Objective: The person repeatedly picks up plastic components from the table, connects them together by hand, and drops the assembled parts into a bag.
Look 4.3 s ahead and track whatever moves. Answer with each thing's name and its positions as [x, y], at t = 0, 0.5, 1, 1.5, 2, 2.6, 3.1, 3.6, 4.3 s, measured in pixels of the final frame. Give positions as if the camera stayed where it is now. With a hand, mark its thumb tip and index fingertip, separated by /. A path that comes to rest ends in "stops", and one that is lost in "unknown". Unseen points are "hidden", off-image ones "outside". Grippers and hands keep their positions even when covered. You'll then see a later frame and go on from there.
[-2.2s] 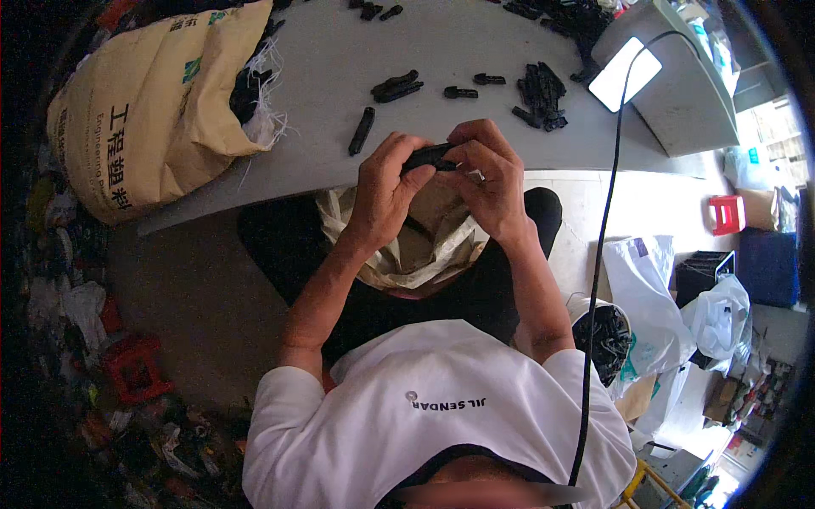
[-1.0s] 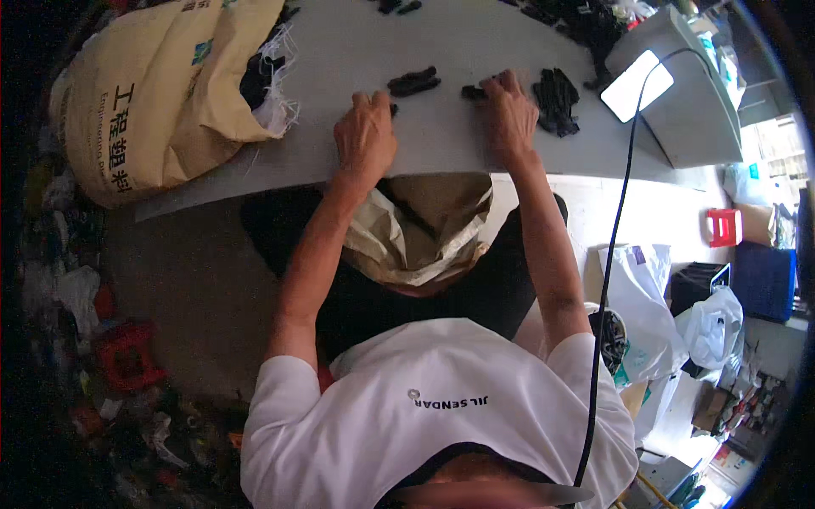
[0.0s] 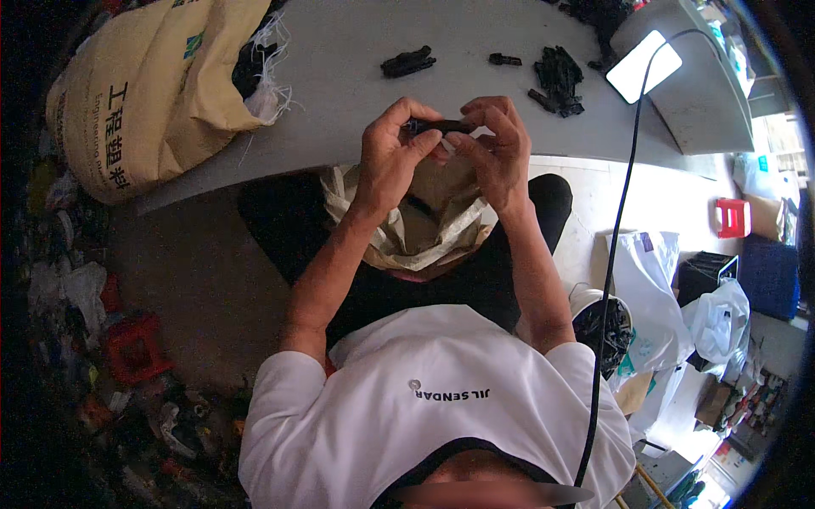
long black plastic part: [428, 126] [434, 142] [431, 161] [435, 181] hidden hidden hidden hidden hidden
short black plastic part: [463, 127] [459, 141] [460, 165] [464, 185] hidden hidden hidden hidden hidden
long black plastic part: [410, 67] [410, 67] [410, 67] [410, 67] [421, 64] [425, 79] [424, 109] [436, 126] [428, 157]
short black plastic part: [506, 60] [506, 60] [506, 60] [506, 60] [506, 60] [464, 83] [462, 116] [463, 128] [455, 163]
left hand: [438, 129]/[438, 122] [447, 148]/[440, 129] [439, 165]/[432, 155] [444, 190]/[432, 173] [416, 70]/[410, 52] [415, 71]/[419, 70] [443, 117]/[440, 113] [453, 135]/[444, 116] [440, 165]/[434, 155]
right hand: [453, 136]/[465, 123] [450, 160]/[466, 146] [435, 182]/[449, 155] [443, 199]/[452, 176] [501, 92]/[499, 79] [470, 91]/[464, 80] [451, 119]/[456, 110] [455, 143]/[470, 133] [431, 181]/[442, 151]

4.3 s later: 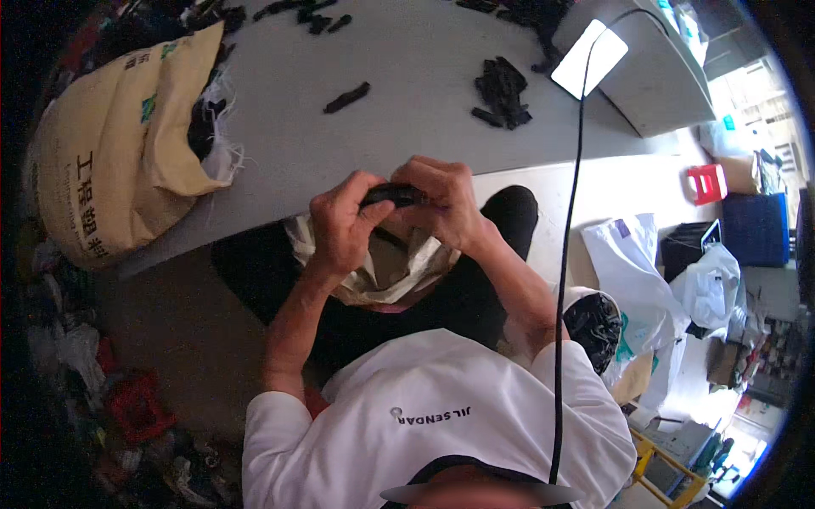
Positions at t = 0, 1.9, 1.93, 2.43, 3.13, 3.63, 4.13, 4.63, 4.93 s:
long black plastic part: [346, 98] [372, 88] [373, 87] [380, 114] [392, 133] [404, 152] [407, 165] [411, 184] [424, 196]
short black plastic part: [485, 117] [487, 113] [487, 112] [452, 122] [416, 137] [428, 148] [432, 170] [445, 190] [451, 204]
left hand: [398, 199]/[392, 190] [364, 97]/[357, 81] [363, 97]/[358, 81] [389, 99]/[384, 102] [409, 126]/[416, 125] [421, 155]/[414, 138] [424, 166]/[414, 162] [425, 185]/[416, 180] [416, 173]/[408, 156]
right hand: [392, 216]/[399, 184] [501, 115]/[501, 104] [498, 114]/[498, 104] [456, 118]/[453, 95] [425, 133]/[431, 133] [427, 158]/[438, 153] [422, 183]/[431, 152] [422, 198]/[433, 172] [415, 212]/[425, 194]

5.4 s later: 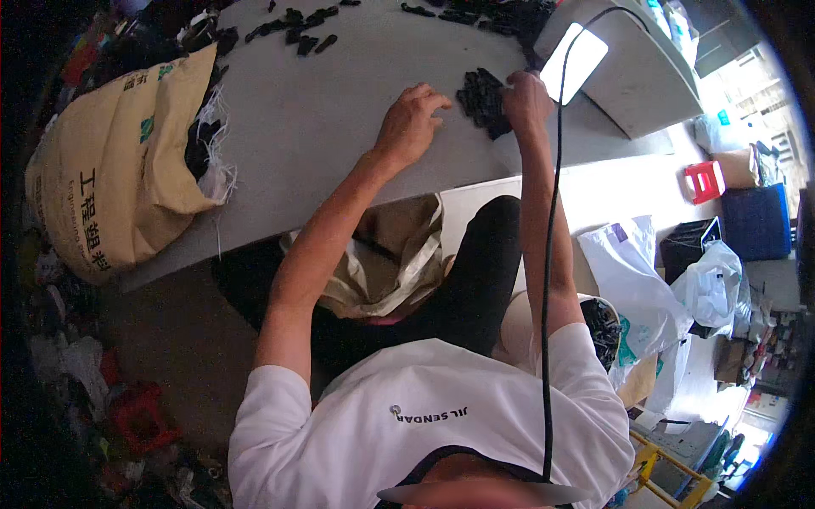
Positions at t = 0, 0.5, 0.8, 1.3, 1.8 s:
long black plastic part: hidden [418, 102] [394, 119] [380, 129] [378, 137]
short black plastic part: hidden hidden [454, 97] [454, 97] [412, 106]
left hand: [436, 122]/[444, 106] [420, 90]/[429, 95] [394, 97]/[405, 111] [375, 114]/[382, 117] [359, 123]/[378, 126]
right hand: [512, 84]/[512, 80] [443, 107]/[445, 102] [473, 105]/[477, 97] [438, 105]/[433, 93] [409, 104]/[403, 89]

